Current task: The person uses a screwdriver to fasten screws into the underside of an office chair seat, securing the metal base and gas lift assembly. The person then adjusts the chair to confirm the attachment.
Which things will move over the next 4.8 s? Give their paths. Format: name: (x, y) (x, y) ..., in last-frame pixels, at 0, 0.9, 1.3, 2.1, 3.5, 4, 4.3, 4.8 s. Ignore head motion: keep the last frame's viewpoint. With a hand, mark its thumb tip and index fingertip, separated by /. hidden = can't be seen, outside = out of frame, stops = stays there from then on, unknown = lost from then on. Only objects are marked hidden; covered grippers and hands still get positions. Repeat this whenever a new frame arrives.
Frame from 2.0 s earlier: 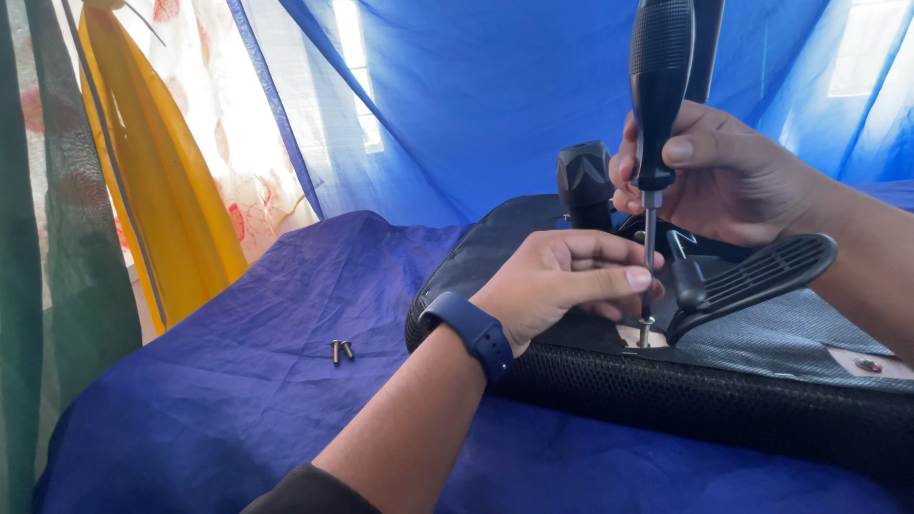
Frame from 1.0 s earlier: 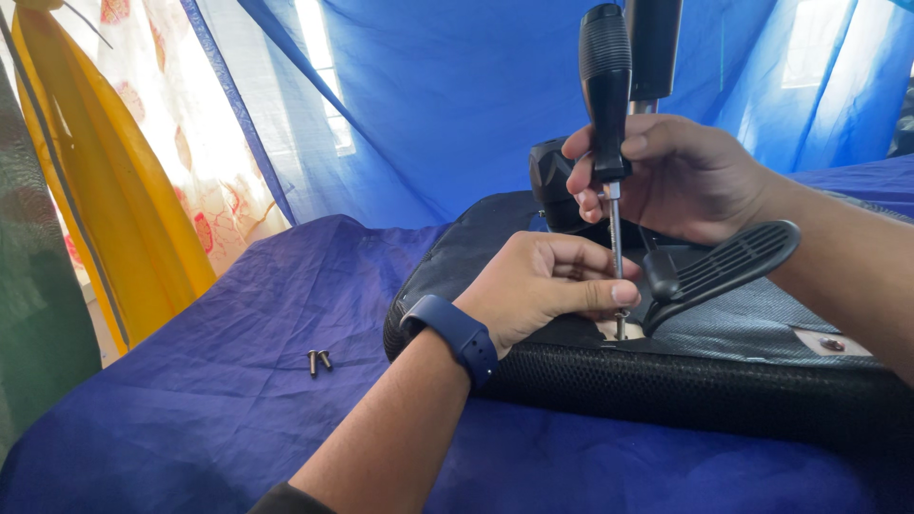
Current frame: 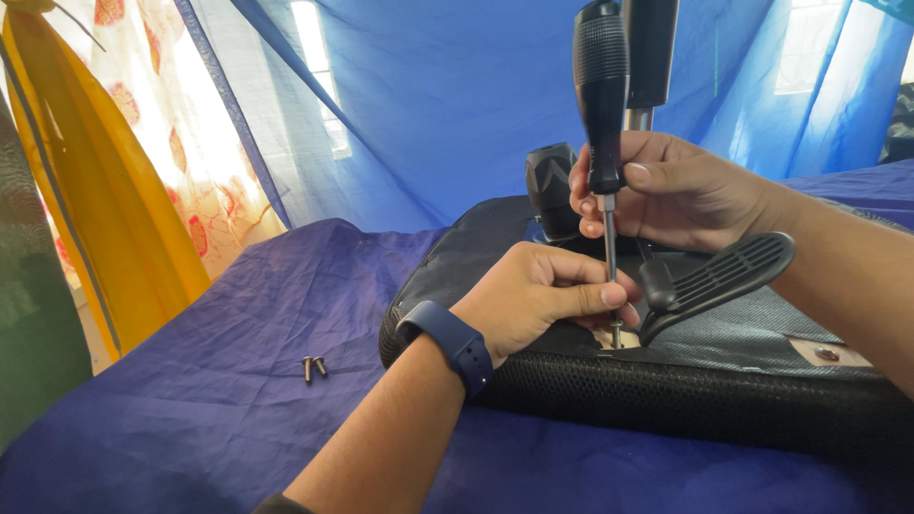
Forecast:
black-handled screwdriver: (606, 167) (600, 171) (599, 170) (610, 173) (622, 176) (617, 178) (602, 181) (602, 182)
right hand: (626, 168)/(578, 174) (621, 161)/(573, 168) (630, 151)/(570, 163) (630, 172)/(591, 168) (649, 167)/(598, 173) (638, 160)/(590, 174) (620, 171)/(572, 173) (623, 171)/(577, 175)

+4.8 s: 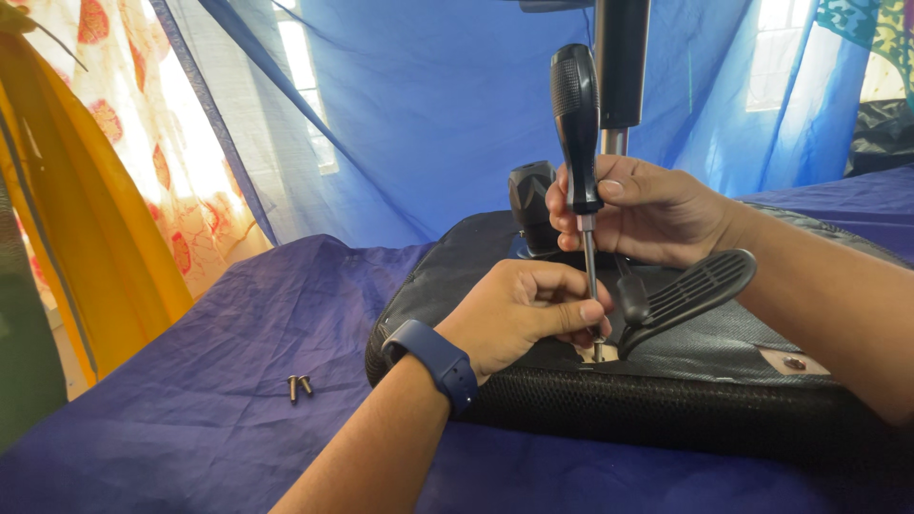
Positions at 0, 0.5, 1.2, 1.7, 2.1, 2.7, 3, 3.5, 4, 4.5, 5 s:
left hand: (598, 304)/(608, 304) (596, 311)/(601, 307) (592, 311)/(607, 303) (606, 327)/(615, 313) (602, 312)/(606, 316) (595, 314)/(601, 306) stops

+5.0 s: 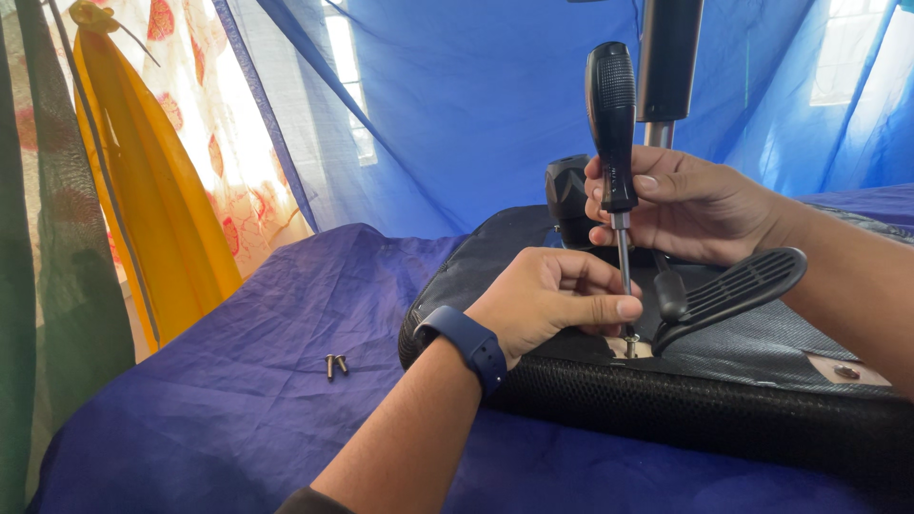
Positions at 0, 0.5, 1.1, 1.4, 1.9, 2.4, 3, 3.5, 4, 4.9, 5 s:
left hand: (628, 305)/(630, 296) (626, 299)/(633, 294) (630, 315)/(633, 309) (628, 313)/(643, 305) (627, 323)/(637, 303) (631, 316)/(640, 310) (632, 318)/(634, 314) (634, 311)/(644, 319) (632, 311)/(641, 318) (633, 310)/(636, 303) (631, 310)/(634, 306)
right hand: (634, 181)/(590, 174) (636, 187)/(583, 171) (653, 178)/(603, 172) (643, 183)/(601, 182) (650, 180)/(603, 184) (643, 187)/(604, 183) (649, 179)/(596, 181) (642, 184)/(593, 183) (641, 187)/(599, 185) (639, 194)/(600, 187) (638, 193)/(602, 186)

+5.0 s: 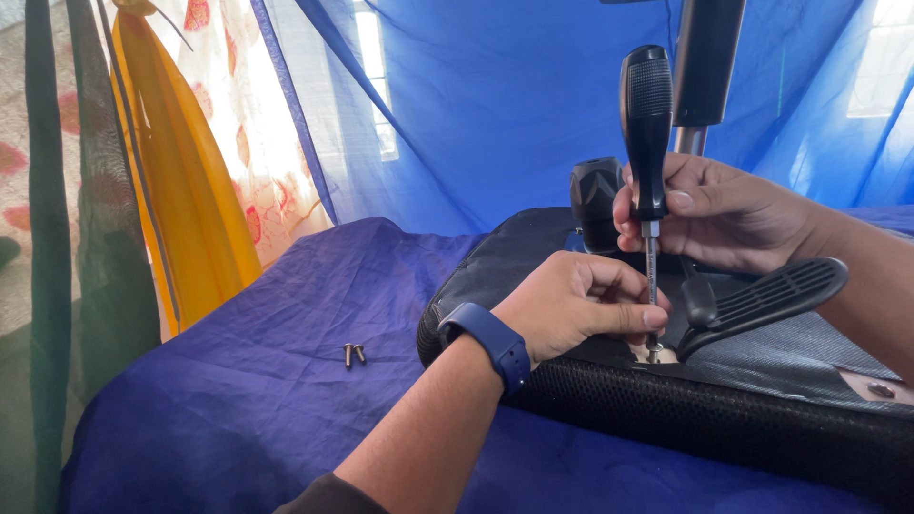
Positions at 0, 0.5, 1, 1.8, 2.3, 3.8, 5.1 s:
left hand: (658, 314)/(660, 310) (656, 309)/(663, 314) (663, 307)/(669, 311) (658, 314)/(665, 312) (663, 312)/(683, 310) (657, 316)/(661, 312) (664, 316)/(670, 324)
right hand: (670, 197)/(632, 189) (667, 193)/(613, 182) (670, 195)/(628, 185) (679, 185)/(627, 183) (675, 192)/(636, 187) (676, 180)/(625, 189) (678, 179)/(623, 188)

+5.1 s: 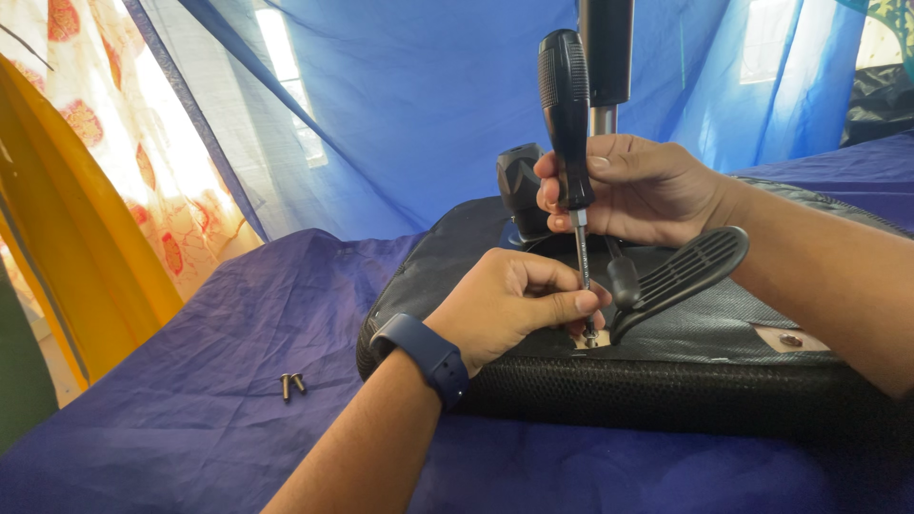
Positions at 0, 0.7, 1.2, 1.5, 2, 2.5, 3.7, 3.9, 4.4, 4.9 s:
left hand: (595, 297)/(603, 303) (589, 297)/(599, 285) (591, 297)/(597, 290) (587, 298)/(600, 295) (588, 297)/(608, 295) (593, 293)/(610, 293) (589, 299)/(601, 292) (596, 296)/(599, 312) (591, 295)/(594, 302) (594, 296)/(601, 299)
right hand: (592, 161)/(545, 175) (575, 177)/(524, 172) (583, 177)/(544, 170) (577, 172)/(543, 173) (574, 169)/(521, 171) (580, 160)/(523, 163) (583, 171)/(548, 180) (590, 168)/(537, 178) (592, 169)/(539, 174) (585, 174)/(549, 180)

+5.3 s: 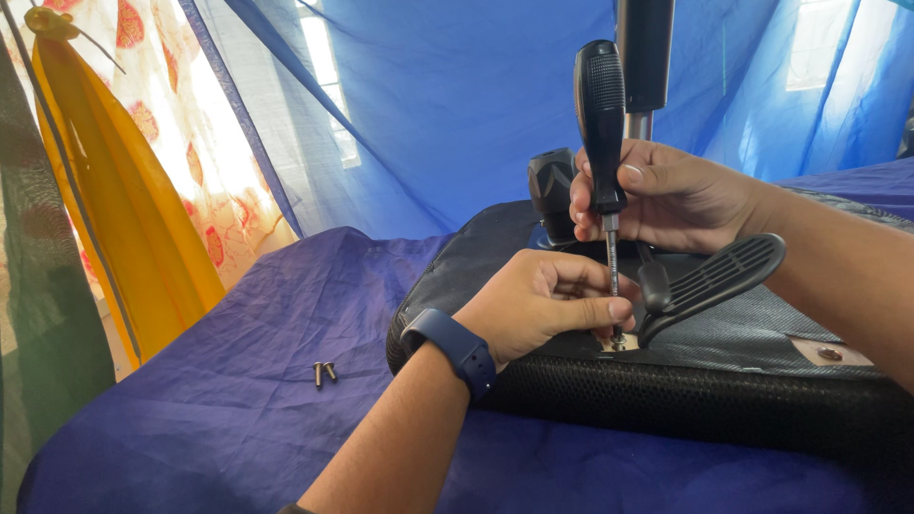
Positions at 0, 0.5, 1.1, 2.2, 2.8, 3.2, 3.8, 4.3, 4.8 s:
right hand: (622, 172)/(585, 176) (612, 174)/(563, 170) (619, 168)/(570, 175) (613, 178)/(572, 170) (616, 179)/(579, 181) (619, 184)/(586, 179) (616, 168)/(579, 172) (645, 160)/(598, 161) (632, 178)/(587, 164)

